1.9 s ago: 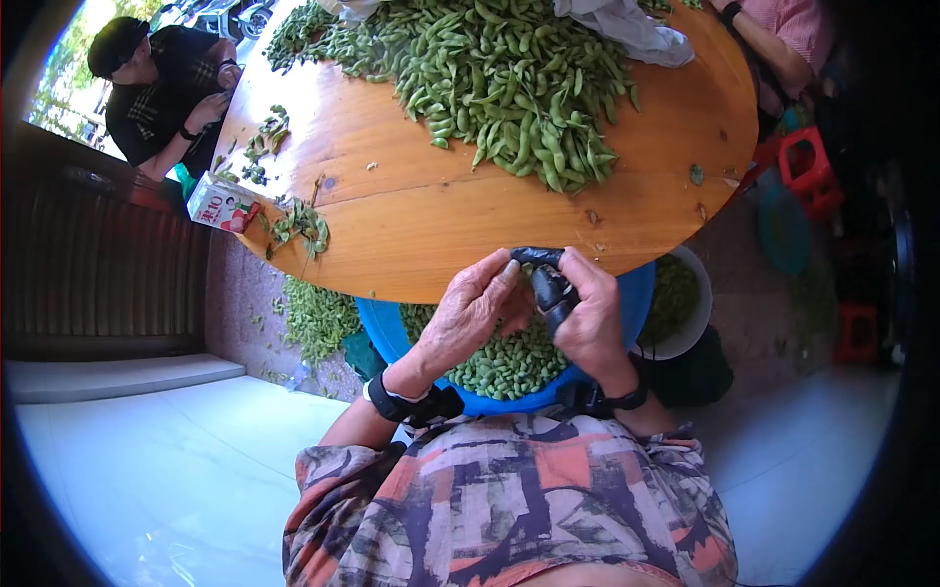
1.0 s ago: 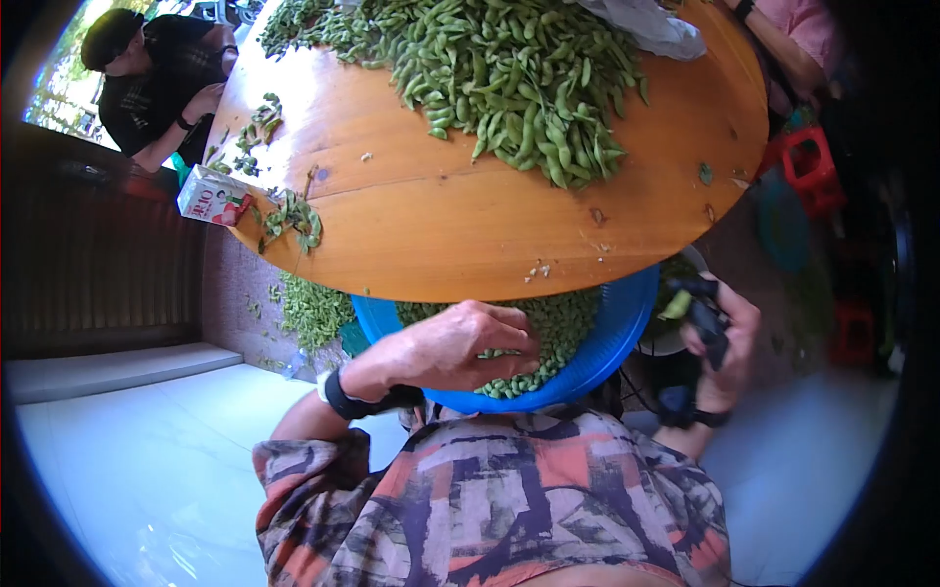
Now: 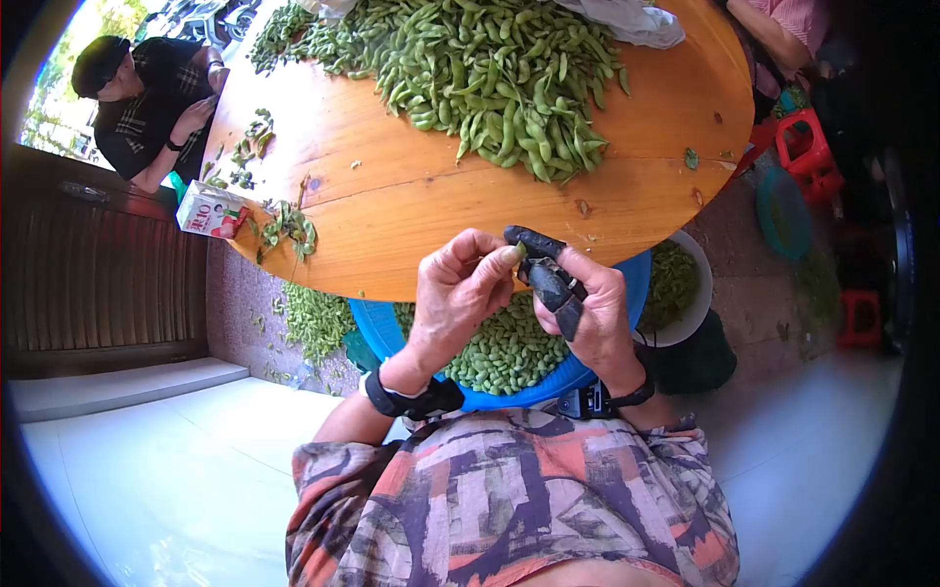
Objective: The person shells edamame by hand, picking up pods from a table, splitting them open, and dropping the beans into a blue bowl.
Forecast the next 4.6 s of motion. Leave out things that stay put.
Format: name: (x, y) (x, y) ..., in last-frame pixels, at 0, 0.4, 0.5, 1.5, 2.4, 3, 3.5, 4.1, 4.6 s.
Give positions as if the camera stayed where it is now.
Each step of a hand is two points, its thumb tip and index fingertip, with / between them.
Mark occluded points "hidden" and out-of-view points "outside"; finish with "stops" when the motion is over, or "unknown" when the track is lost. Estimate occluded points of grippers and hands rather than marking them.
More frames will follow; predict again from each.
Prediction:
green edamame pod: (520, 251) (521, 273) (522, 276) hidden hidden hidden hidden hidden hidden
green edamame pod: hidden hidden hidden hidden (426, 193) (648, 333) (672, 329) (682, 328) (712, 330)
left hand: (510, 249)/(511, 263) (513, 276)/(513, 280) (514, 276)/(515, 281) (498, 286)/(524, 278) (416, 206)/(414, 209) (602, 330)/(611, 318) (593, 254)/(599, 234) (583, 261)/(583, 248) (674, 315)/(677, 303)
right hand: (542, 280)/(520, 248) (544, 285)/(517, 264) (547, 287)/(519, 266) (586, 281)/(580, 266) (658, 306)/(653, 281) (673, 324)/(655, 301) (694, 330)/(680, 302) (708, 332)/(691, 310) (734, 333)/(725, 319)

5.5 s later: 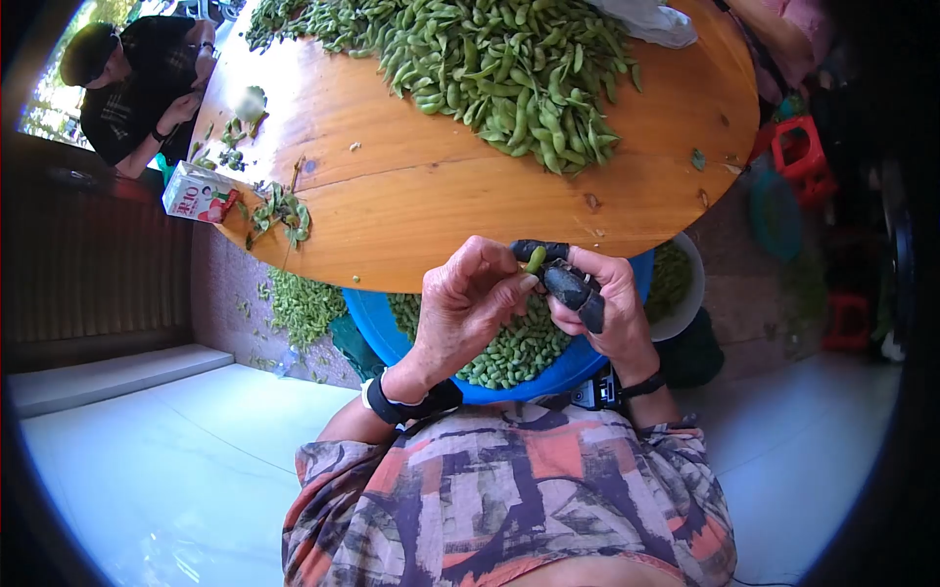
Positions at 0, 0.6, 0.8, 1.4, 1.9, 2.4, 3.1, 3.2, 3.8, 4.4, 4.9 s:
green edamame pod: (536, 260) (531, 279) (523, 272) (502, 245) (677, 248) hidden hidden hidden hidden hidden hidden
left hand: (527, 279)/(516, 274) (514, 285)/(516, 254) (531, 289)/(529, 263) (494, 256)/(518, 236) (511, 332)/(530, 316) (418, 116)/(415, 107) (509, 262)/(494, 252) (509, 264)/(493, 251) (477, 317)/(498, 312) (548, 262)/(558, 235) (512, 140)/(514, 119)
right hand: (570, 261)/(534, 270) (562, 278)/(529, 287) (554, 302)/(533, 279) (525, 273)/(523, 244) (738, 285)/(681, 246) (708, 279)/(703, 249) (545, 267)/(520, 259) (547, 267)/(521, 261) (598, 285)/(587, 244) (667, 286)/(613, 244) (728, 262)/(731, 243)

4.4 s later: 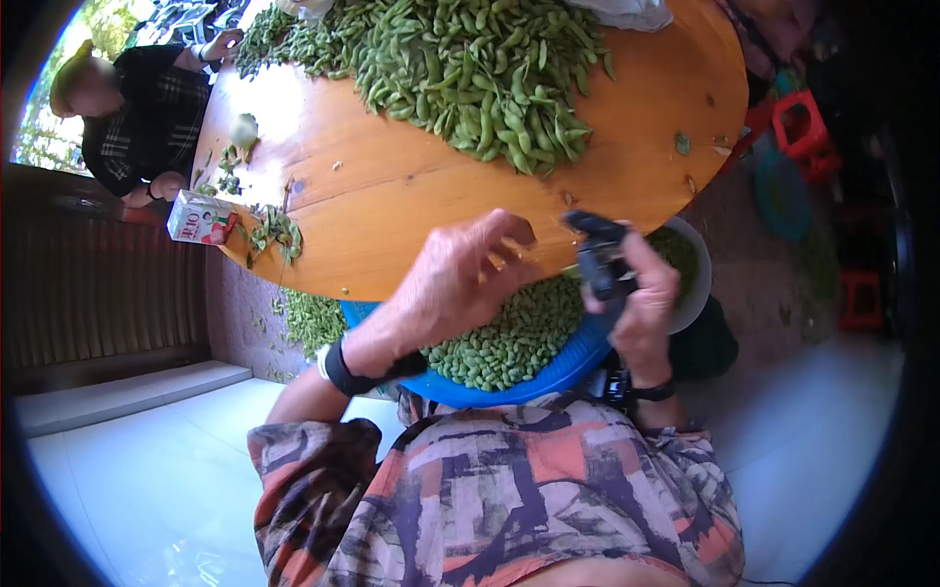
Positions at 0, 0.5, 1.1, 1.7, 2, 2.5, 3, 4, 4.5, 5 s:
green edamame pod: hidden (471, 144) (506, 202) (501, 282) (509, 276) (513, 268) (516, 261) hidden hidden hidden
green edamame pod: hidden hidden hidden hidden hidden hidden hidden (495, 222) (506, 288) (610, 265)
left hand: (518, 264)/(526, 236) (479, 144)/(480, 123) (496, 222)/(490, 210) (480, 279)/(474, 258) (515, 284)/(521, 262) (489, 269)/(513, 254) (493, 286)/(502, 219) (484, 233)/(481, 219) (492, 290)/(479, 264) (505, 307)/(509, 277)
right hand: (635, 281)/(586, 241) (724, 250)/(726, 230) (546, 248)/(519, 230) (539, 275)/(509, 285) (537, 307)/(526, 281) (507, 312)/(505, 271) (542, 281)/(538, 255) (552, 258)/(525, 228) (536, 287)/(510, 276) (538, 323)/(518, 291)

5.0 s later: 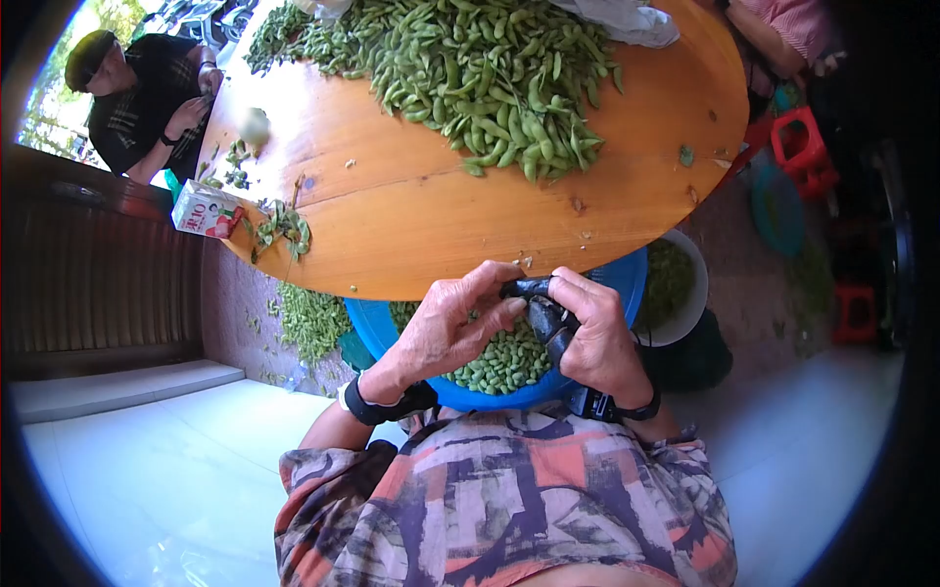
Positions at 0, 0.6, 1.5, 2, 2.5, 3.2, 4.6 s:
green edamame pod: (619, 268) (705, 249) hidden hidden hidden hidden hidden
green edamame pod: hidden hidden (514, 235) (521, 269) (531, 276) (511, 282) (529, 298)
left hand: (517, 307)/(521, 278) (490, 257)/(515, 244) (507, 253)/(496, 241) (504, 272)/(497, 244) (521, 285)/(521, 278) (524, 287)/(531, 292) (534, 308)/(532, 302)
right hand: (548, 323)/(531, 291) (715, 283)/(721, 264) (536, 261)/(512, 263) (539, 288)/(528, 291) (554, 295)/(532, 264) (542, 308)/(531, 279) (548, 312)/(538, 290)

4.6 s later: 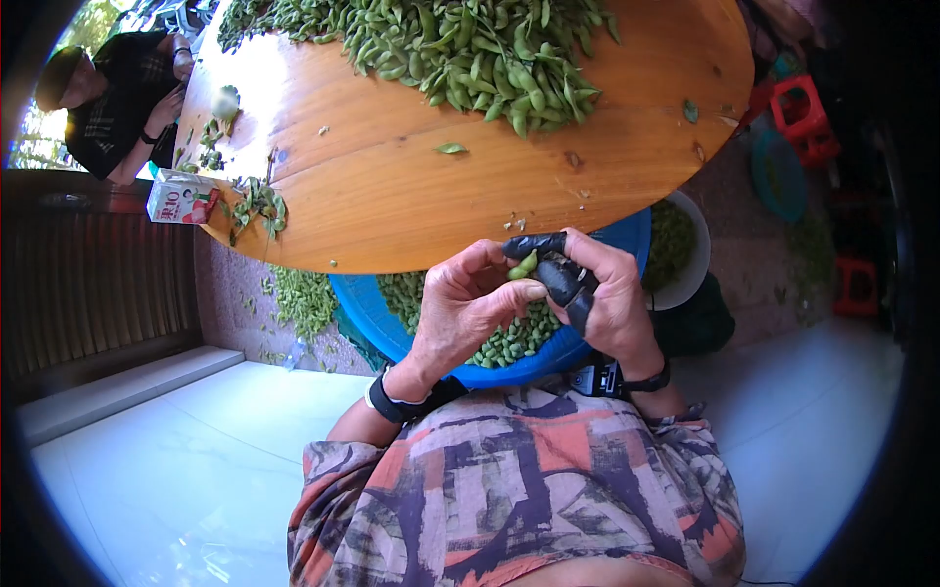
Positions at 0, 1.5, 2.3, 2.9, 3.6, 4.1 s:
green edamame pod with long stem: hidden hidden (502, 210) (510, 221) (514, 226) (508, 220)
left hand: (529, 277)/(526, 271) (492, 208)/(501, 192) (494, 238)/(480, 231) (492, 245)/(492, 238) (527, 241)/(522, 223) (506, 239)/(523, 204)
right hand: (544, 281)/(532, 257) (729, 255)/(724, 233) (542, 222)/(520, 192) (537, 247)/(524, 256) (552, 260)/(539, 237) (531, 260)/(528, 228)

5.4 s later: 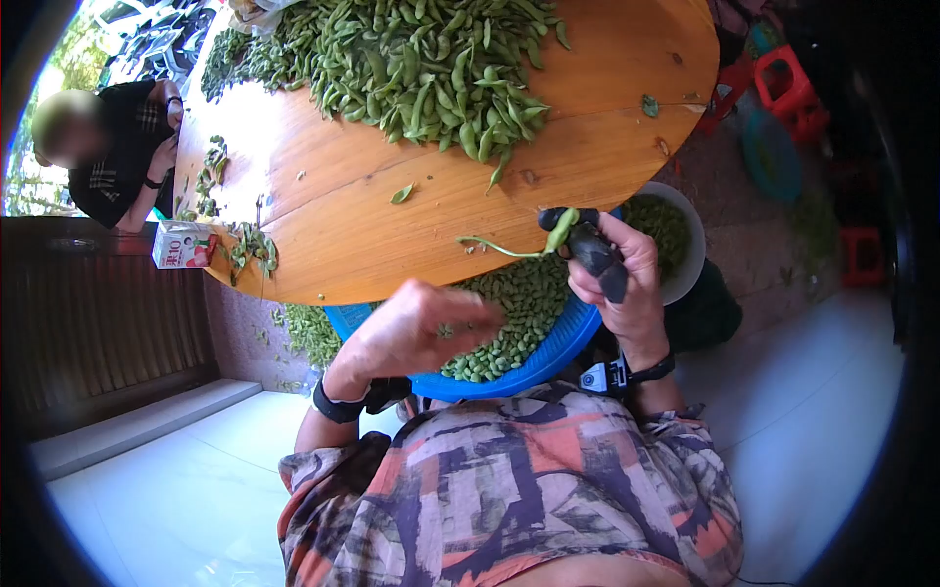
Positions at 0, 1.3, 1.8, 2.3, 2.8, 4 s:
green edamame pod: hidden (472, 257) (480, 273) (477, 276) (475, 279) (457, 287)
left hand: (480, 321)/(497, 316) (467, 267)/(468, 264) (467, 274)/(477, 275) (469, 290)/(476, 279) (458, 275)/(479, 261) (451, 290)/(460, 240)
right hand: (594, 237)/(566, 228) (499, 279)/(478, 250) (502, 284)/(482, 273) (501, 305)/(493, 279) (504, 283)/(483, 261) (483, 285)/(487, 256)

